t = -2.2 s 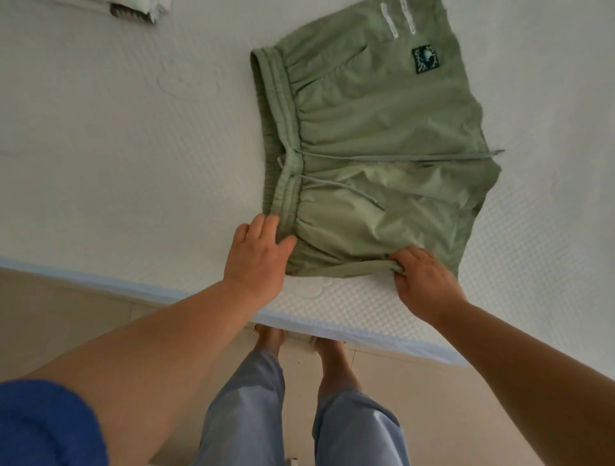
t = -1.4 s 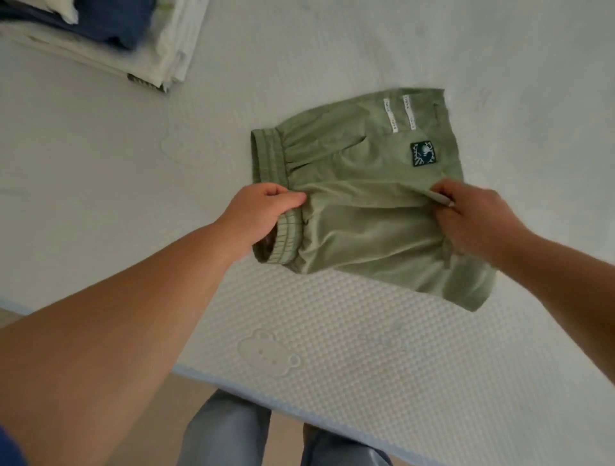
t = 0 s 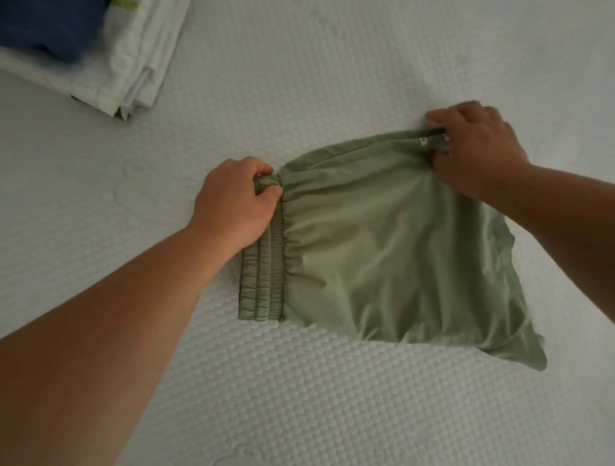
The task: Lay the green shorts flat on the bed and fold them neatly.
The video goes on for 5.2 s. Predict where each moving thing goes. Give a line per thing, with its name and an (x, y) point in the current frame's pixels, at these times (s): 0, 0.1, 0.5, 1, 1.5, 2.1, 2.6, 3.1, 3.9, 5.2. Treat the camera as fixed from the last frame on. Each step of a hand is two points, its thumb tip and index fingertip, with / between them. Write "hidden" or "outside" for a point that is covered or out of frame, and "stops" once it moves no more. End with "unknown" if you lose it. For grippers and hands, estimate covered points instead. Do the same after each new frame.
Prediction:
green shorts: (384, 245) (386, 246) (391, 257) outside (355, 338) (363, 323) (363, 315) (359, 315) (367, 327) (358, 339)
left hand: (281, 181)/(271, 161) (290, 187)/(278, 161) (301, 198)/(286, 190) unknown
right hand: (434, 149)/(428, 111) (432, 146)/(425, 118) (490, 154)/(489, 156) unknown

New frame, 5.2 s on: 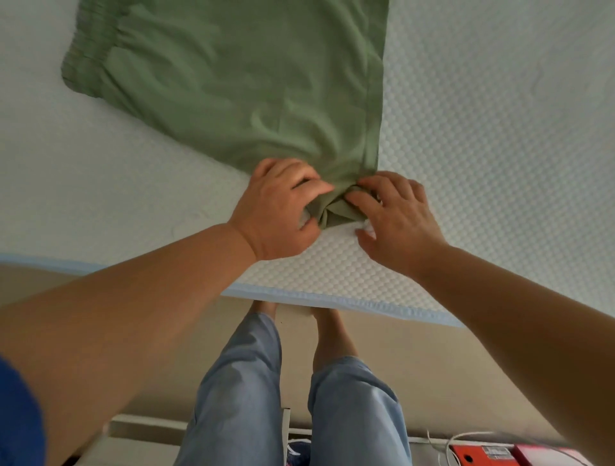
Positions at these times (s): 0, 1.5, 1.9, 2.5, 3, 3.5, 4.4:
green shorts: (245, 72) (239, 31) (239, 32) (235, 22) outside outside outside
left hand: (315, 217)/(324, 188) (323, 139)/(331, 91) (334, 148)/(327, 87) (353, 134)/(330, 67) outside (104, 36)/outside (58, 26)/outside
right hand: (362, 233)/(353, 199) (370, 95)/(366, 104) (367, 79)/(392, 85) (336, 68)/(345, 59) (116, 23)/outside (121, 88)/(123, 60) (152, 116)/(172, 90)

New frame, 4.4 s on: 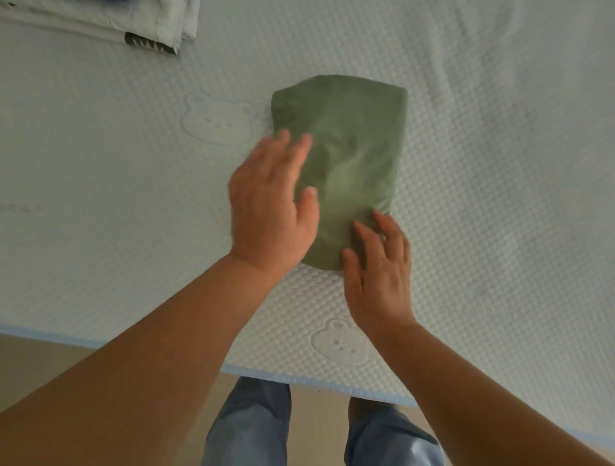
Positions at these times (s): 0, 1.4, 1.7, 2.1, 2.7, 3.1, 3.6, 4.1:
green shorts: (338, 168) (226, 246) outside hidden outside outside outside outside
stack of folded cream, blue and white clothes: (106, 19) (106, 19) (106, 19) (106, 19) (106, 19) (106, 19) outside outside
left hand: (305, 186)/(296, 138) (149, 239)/(186, 233) outside unknown
right hand: (345, 250)/(356, 224) (291, 218)/(299, 190) (23, 63)/outside unknown

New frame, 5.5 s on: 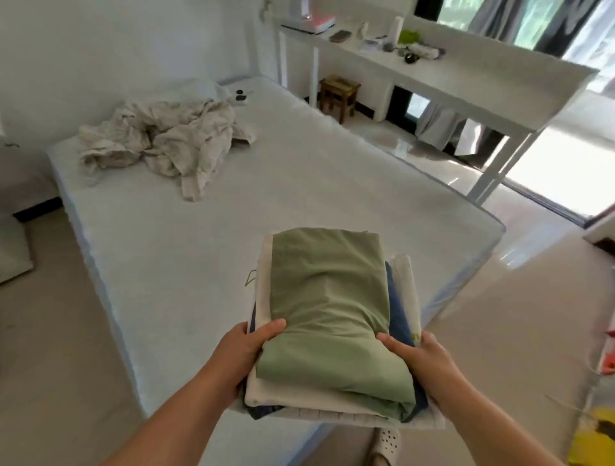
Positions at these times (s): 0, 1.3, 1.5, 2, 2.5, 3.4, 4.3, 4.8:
green shorts: (329, 317) outside outside (602, 113) (581, 69) (536, 48) (528, 48) (528, 48)
stack of folded cream, blue and white clothes: (336, 346) outside outside (604, 127) (585, 81) (538, 59) (529, 60) (529, 60)
left hand: (281, 323)/(275, 327) outside/(613, 180) outside (590, 107)/(568, 127) (577, 67)/(559, 83) (540, 46)/(519, 65) (504, 56)/(488, 50) (527, 53)/(505, 45)
right hand: (367, 337)/(392, 340) outside outside outside (595, 74)/(597, 83) (545, 54)/(543, 59) (528, 47)/(507, 47) (547, 59)/(525, 50)

